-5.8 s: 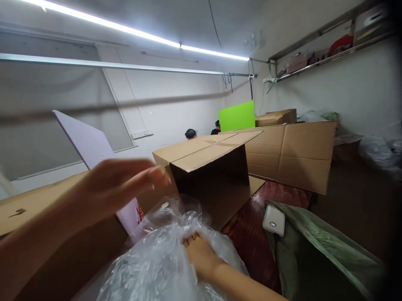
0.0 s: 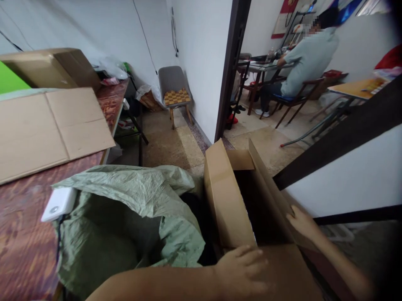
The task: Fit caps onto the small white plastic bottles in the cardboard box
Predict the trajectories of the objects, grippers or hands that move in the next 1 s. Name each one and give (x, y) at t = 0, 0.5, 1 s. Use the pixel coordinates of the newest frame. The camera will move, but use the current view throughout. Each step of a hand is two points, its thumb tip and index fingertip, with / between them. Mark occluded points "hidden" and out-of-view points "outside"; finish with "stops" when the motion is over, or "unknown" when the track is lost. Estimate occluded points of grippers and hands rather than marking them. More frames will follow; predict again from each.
left hand: (256, 300)/(264, 281) (229, 264)/(239, 262) (234, 263)/(241, 252)
right hand: (284, 212)/(286, 209) (306, 238)/(306, 236) (313, 265)/(311, 258)

